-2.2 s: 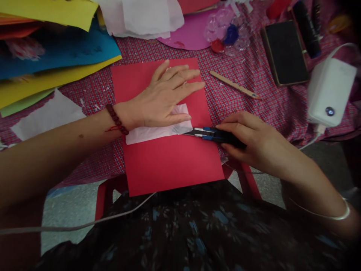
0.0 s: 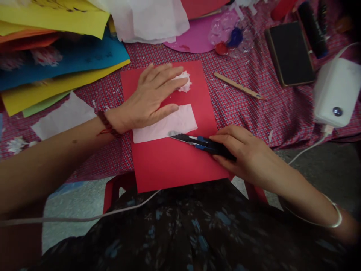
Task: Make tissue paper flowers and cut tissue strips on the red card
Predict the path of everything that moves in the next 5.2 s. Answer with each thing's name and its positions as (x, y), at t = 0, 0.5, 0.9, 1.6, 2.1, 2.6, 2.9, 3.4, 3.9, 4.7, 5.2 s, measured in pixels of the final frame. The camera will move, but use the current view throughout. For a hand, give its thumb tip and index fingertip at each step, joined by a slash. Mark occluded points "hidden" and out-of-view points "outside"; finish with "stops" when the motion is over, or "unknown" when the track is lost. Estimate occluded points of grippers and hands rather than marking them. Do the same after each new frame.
blue and black utility knife: (210, 146) (203, 136) (201, 134) (203, 143) (193, 136) (188, 137) (187, 142) (182, 138) (176, 150) (242, 121) (241, 118)
white tissue strip: (165, 126) (165, 126) (165, 126) (166, 128) (165, 127) (164, 127) (167, 126) (165, 127) (167, 126) (172, 123) (169, 123)
left hand: (179, 107)/(190, 83) (172, 119)/(180, 89) (175, 122)/(184, 85) (183, 111)/(194, 84) (184, 102)/(187, 75) (180, 110)/(186, 80) (173, 119)/(184, 90) (175, 118)/(185, 89) (175, 118)/(186, 90) (167, 132)/(169, 127) (162, 124)/(160, 126)
right hand: (215, 154)/(206, 142) (207, 142)/(196, 133) (201, 139)/(191, 131) (206, 150)/(197, 139) (197, 140)/(185, 132) (190, 139)/(176, 131) (191, 147)/(179, 136) (183, 143)/(172, 133) (178, 154)/(169, 142) (242, 129)/(240, 114) (194, 120)/(192, 125)

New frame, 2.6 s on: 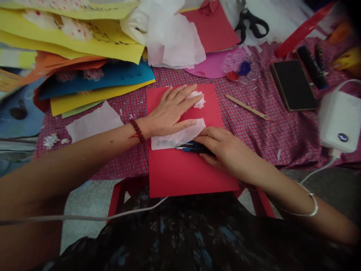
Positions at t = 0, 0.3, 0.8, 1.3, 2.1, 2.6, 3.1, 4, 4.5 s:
blue and black utility knife: (200, 148) (199, 152) (194, 148) (188, 158) (252, 138) (250, 134) stops
white tissue strip: (178, 136) (180, 136) (179, 136) (181, 136) (187, 133) (183, 133) (177, 134) (187, 144) (185, 142)
left hand: (195, 122)/(202, 98) (187, 130)/(198, 105) (188, 129)/(200, 105) (190, 129)/(201, 106) (182, 141)/(183, 137) (177, 134)/(174, 135) (165, 96)/(159, 104) (174, 155)/(176, 152) (161, 143)/(160, 136)
right hand: (202, 149)/(190, 141) (203, 157)/(192, 145) (195, 152)/(186, 142) (190, 162)/(183, 150) (251, 144)/(249, 130) (207, 133)/(204, 137) (206, 139)/(196, 133) (215, 146)/(212, 148) (214, 140)/(209, 132)

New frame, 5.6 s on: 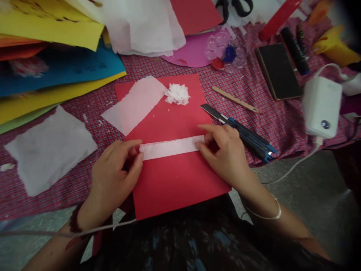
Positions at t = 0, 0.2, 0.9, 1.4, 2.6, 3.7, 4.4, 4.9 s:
blue and black utility knife: (240, 129) (240, 129) (240, 129) (240, 129) (240, 145) (242, 161) (244, 156) (241, 149)
white tissue strip: (172, 147) (171, 147) (170, 144) (188, 143) (184, 147) (178, 148) stops
left hand: (137, 153)/(142, 143) (139, 158)/(156, 147) (183, 179)/(185, 156) (188, 140)/(186, 144) (194, 142)/(193, 144) (206, 135)/(220, 117) (200, 127)/(206, 116) (199, 127)/(207, 116)
right hand: (200, 141)/(195, 130) (200, 141)/(194, 129) (203, 140)/(193, 127) (227, 139)/(219, 123) (243, 147)/(228, 139) (247, 168)/(236, 153) (249, 164)/(237, 149) (247, 155)/(234, 142)

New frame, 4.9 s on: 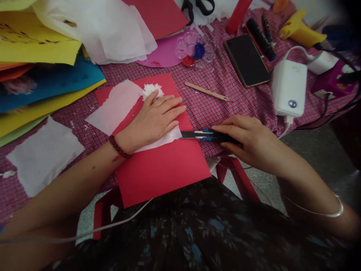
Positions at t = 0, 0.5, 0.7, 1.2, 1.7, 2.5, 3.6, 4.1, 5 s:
blue and black utility knife: (215, 136) (217, 135) (218, 136) (218, 137) (218, 135) (203, 141) (206, 150) (196, 145) (198, 157)
white tissue strip: (158, 142) (152, 143) (152, 146) (166, 141) (161, 142) (163, 144) (153, 145) stops
left hand: (177, 121)/(184, 110) (177, 124)/(184, 114) (173, 137)/(191, 121) (174, 136)/(175, 139) (171, 149)/(174, 152) (183, 131)/(180, 124) (177, 135)/(186, 112) (175, 134)/(189, 113) (172, 136)/(182, 115)
right hand: (223, 141)/(208, 130) (223, 139)/(208, 129) (224, 139)/(209, 131) (224, 141)/(209, 134) (225, 140)/(210, 132) (209, 144)/(195, 137) (211, 155)/(199, 143) (201, 149)/(188, 139) (203, 161)/(192, 149)

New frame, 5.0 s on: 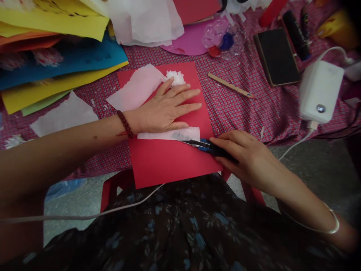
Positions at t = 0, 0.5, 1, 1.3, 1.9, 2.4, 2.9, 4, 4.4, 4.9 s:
blue and black utility knife: (213, 149) (204, 138) (204, 150) (205, 151) (197, 145) (197, 151) (200, 151) (186, 152) (186, 149) (172, 145)
left hand: (189, 126)/(201, 106) (189, 125)/(203, 107) (186, 125)/(203, 113) (185, 126)/(199, 106) (182, 129)/(195, 114) (182, 128)/(193, 107) (174, 130)/(186, 107) (174, 126)/(185, 104) (167, 127)/(177, 109) (165, 125)/(177, 108)
right hand: (217, 154)/(207, 141) (210, 143)/(197, 131) (209, 158)/(199, 144) (209, 157)/(199, 143) (199, 148)/(188, 138) (204, 159)/(196, 146) (203, 155)/(196, 143) (194, 156)/(186, 148) (193, 153)/(185, 143) (179, 147)/(170, 140)

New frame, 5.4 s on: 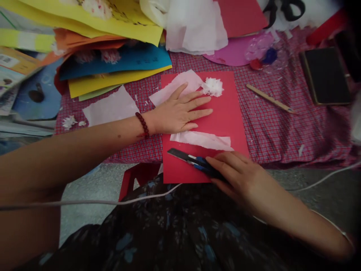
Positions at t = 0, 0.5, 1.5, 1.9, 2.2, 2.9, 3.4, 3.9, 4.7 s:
blue and black utility knife: (206, 166) (272, 134) stops
white tissue strip: (201, 140) (206, 141) (201, 67) (198, 60) (208, 60) stops
white tissue strip: (175, 87) (175, 87) (175, 87) (175, 87) (177, 89) (178, 95) (204, 139) (197, 141) (199, 139)
left hand: (200, 125)/(211, 112) (200, 131)/(202, 128) (189, 73)/(185, 72) (184, 47)/(182, 48) (166, 90)/(157, 82) (162, 99)/(183, 65) (183, 132)/(190, 119) (186, 129)/(187, 120) (184, 153)/(185, 152)
right hand: (213, 176)/(205, 162) (274, 141)/(268, 127) (212, 75)/(210, 76) (222, 54)/(214, 51) (214, 69)/(205, 70) (192, 108)/(177, 59) (220, 132)/(212, 124) (197, 153)/(189, 137) (221, 143)/(214, 143)

